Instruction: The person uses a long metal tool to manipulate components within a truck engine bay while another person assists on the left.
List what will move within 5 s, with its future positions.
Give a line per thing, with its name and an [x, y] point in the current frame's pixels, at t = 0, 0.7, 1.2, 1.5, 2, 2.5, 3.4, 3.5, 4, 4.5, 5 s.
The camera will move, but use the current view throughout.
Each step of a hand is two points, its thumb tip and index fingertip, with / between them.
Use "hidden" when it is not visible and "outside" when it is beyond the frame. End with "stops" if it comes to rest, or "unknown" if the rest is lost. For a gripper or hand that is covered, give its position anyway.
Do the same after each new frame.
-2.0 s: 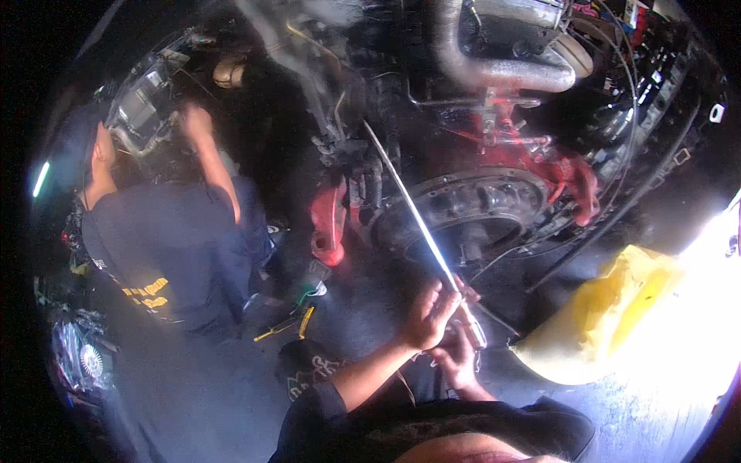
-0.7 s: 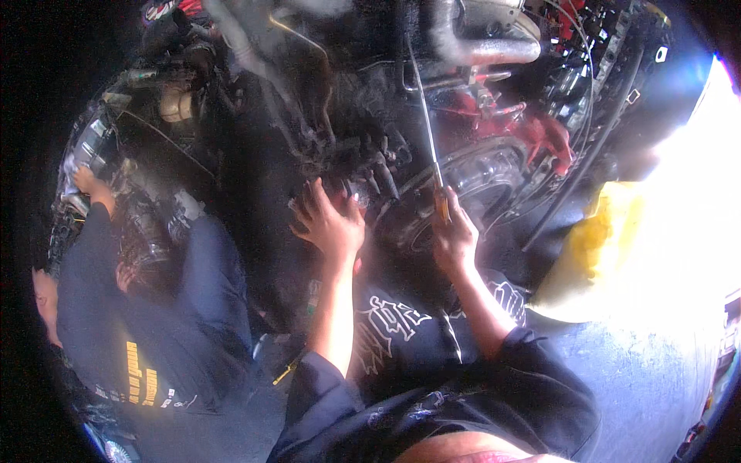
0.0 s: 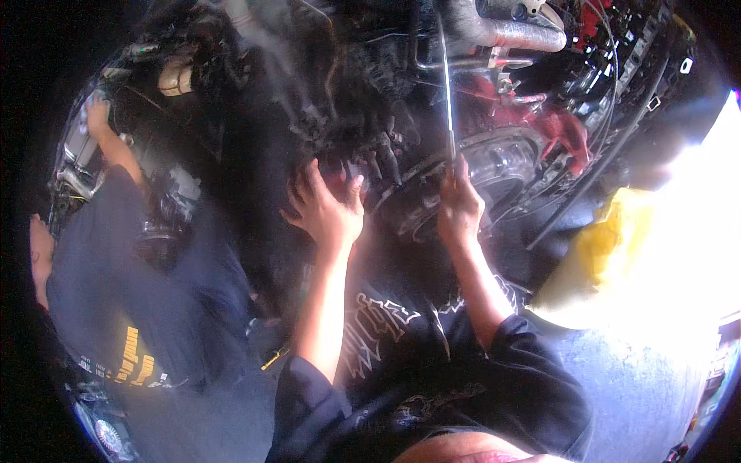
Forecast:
long metal screwdriver with amber handle: [449, 116] [452, 118] [447, 115] [454, 110] [454, 103] [457, 113] [442, 70] [445, 80] [446, 112] [438, 103] [445, 106]
right hand: [446, 181]/[459, 155] [446, 190]/[460, 167] [447, 194]/[461, 169] [453, 182]/[470, 153] [454, 179]/[466, 153] [458, 188]/[470, 162] [446, 147]/[460, 119] [448, 155]/[463, 128] [447, 183]/[462, 157] [437, 186]/[452, 157] [445, 180]/[461, 154]

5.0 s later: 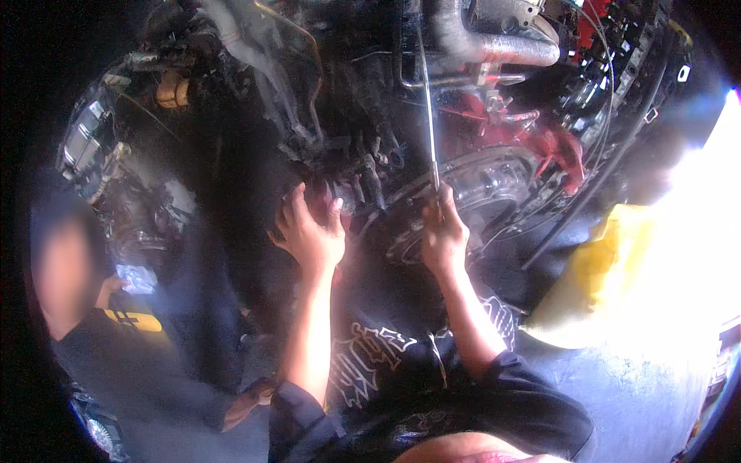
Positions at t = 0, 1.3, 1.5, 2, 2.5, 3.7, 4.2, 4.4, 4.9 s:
long metal screwdriver with amber handle: [431, 127] [441, 116] [441, 122] [441, 114] [443, 122] [429, 123] [429, 126] [428, 124] [424, 122]
right hand: [431, 204]/[446, 177] [447, 202]/[453, 175] [442, 204]/[457, 172] [445, 199]/[459, 168] [447, 195]/[460, 171] [436, 204]/[449, 175] [433, 213]/[448, 182] [436, 213]/[447, 183] [432, 207]/[446, 178]

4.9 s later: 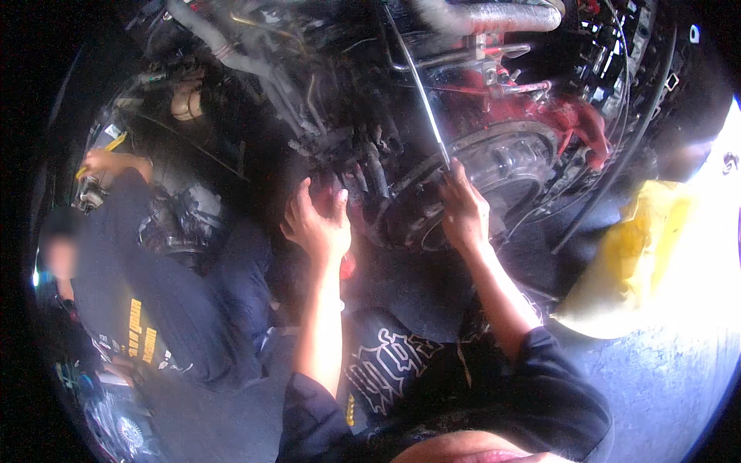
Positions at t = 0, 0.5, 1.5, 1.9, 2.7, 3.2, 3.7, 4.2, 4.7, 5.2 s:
long metal screwdriver with amber handle: [426, 104] [425, 117] [421, 104] [422, 106] [420, 102] [418, 106] [409, 96] [405, 87] [414, 96] [414, 96]
right hand: [444, 191]/[455, 159] [443, 201]/[454, 172] [435, 186]/[449, 153] [438, 197]/[449, 164] [436, 186]/[445, 150] [433, 187]/[444, 154] [426, 181]/[435, 147] [419, 176]/[431, 143] [427, 180]/[440, 148] [427, 180]/[440, 148]

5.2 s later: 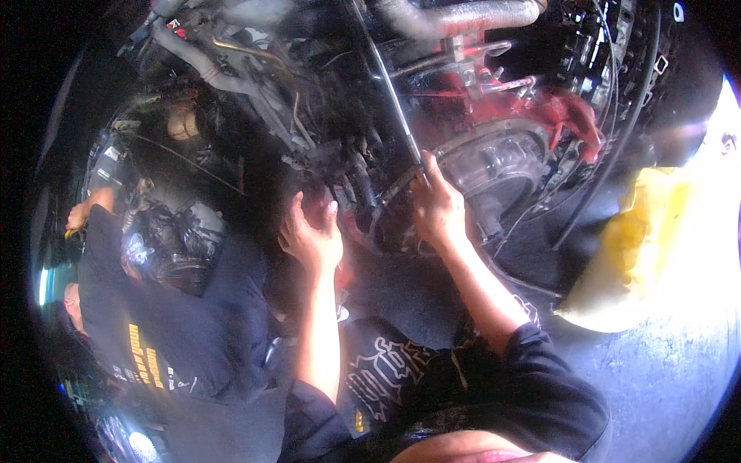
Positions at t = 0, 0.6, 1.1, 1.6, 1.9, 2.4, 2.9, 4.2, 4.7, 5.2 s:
long metal screwdriver with amber handle: [396, 102] [434, 157] [595, 294] [545, 290] [543, 324] [544, 339] [586, 271] [411, 92] [414, 104] [431, 51]
left hand: [332, 205]/[297, 194] [326, 204]/[293, 194] [315, 199]/[286, 192] [309, 196]/[284, 190] [320, 198]/[290, 190] [323, 205]/[292, 192] [341, 208]/[291, 193] [336, 208]/[293, 193] [336, 210]/[293, 195] [342, 205]/[301, 188]
right hand: [414, 186]/[425, 152] [455, 228]/[468, 196] [566, 340]/[574, 336] [532, 330]/[540, 325] [538, 339]/[544, 339] [543, 350]/[548, 349] [569, 326]/[574, 320] [437, 173]/[443, 133] [431, 178]/[435, 148] [497, 144]/[494, 103]

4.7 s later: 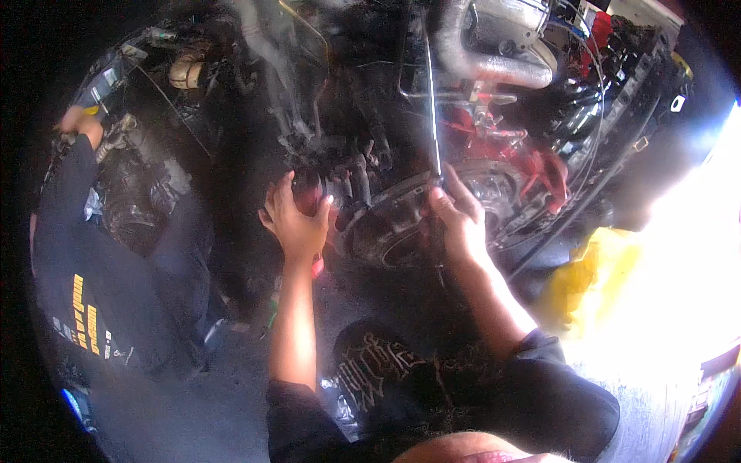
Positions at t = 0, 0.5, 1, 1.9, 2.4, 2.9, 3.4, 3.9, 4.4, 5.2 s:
long metal screwdriver with amber handle: [434, 125] [468, 87] [505, 71] [473, 77] [482, 76] [480, 81] [494, 81] [488, 82] [511, 84] [440, 124]
left hand: [325, 201]/[290, 174] [331, 198]/[297, 171] [328, 199]/[295, 172] [479, 131]/[483, 112] [500, 105]/[484, 103] [499, 95]/[476, 101] [511, 98]/[487, 100] [504, 101]/[483, 105] [526, 93]/[498, 100] [450, 165]/[437, 163]
right hand: [431, 191]/[437, 167] [497, 175]/[502, 143] [560, 159]/[545, 109] [510, 187]/[499, 135] [511, 204]/[508, 150] [525, 198]/[517, 139] [527, 193]/[531, 143] [511, 203]/[524, 146] [558, 199]/[556, 173] [470, 225]/[470, 206]

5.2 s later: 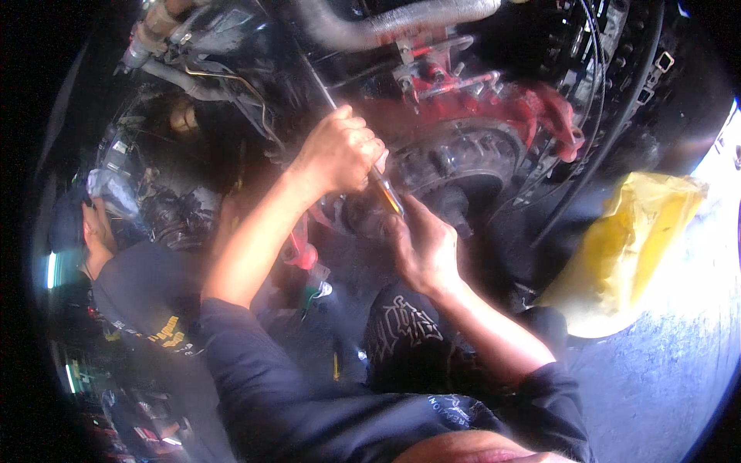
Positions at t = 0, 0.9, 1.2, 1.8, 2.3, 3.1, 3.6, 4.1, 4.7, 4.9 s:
long metal screwdriver with amber handle: [346, 125] [350, 133] [350, 131] [355, 133] [349, 117] [358, 119] [345, 109] [353, 118] [351, 112] [341, 107]
left hand: [380, 155]/[363, 159] [370, 165]/[369, 161] [373, 167]/[372, 163] [377, 159]/[371, 158] [384, 142]/[373, 147] [392, 130]/[376, 140] [381, 121]/[366, 130] [387, 131]/[370, 141] [384, 112]/[364, 123] [381, 108]/[363, 118]
right hand: [395, 222]/[399, 198] [397, 204]/[402, 192] [396, 206]/[402, 192] [400, 197]/[400, 192] [402, 196]/[409, 182] [401, 195]/[411, 176] [390, 186]/[401, 164] [398, 198]/[408, 178] [395, 182]/[400, 175] [391, 182]/[403, 163]

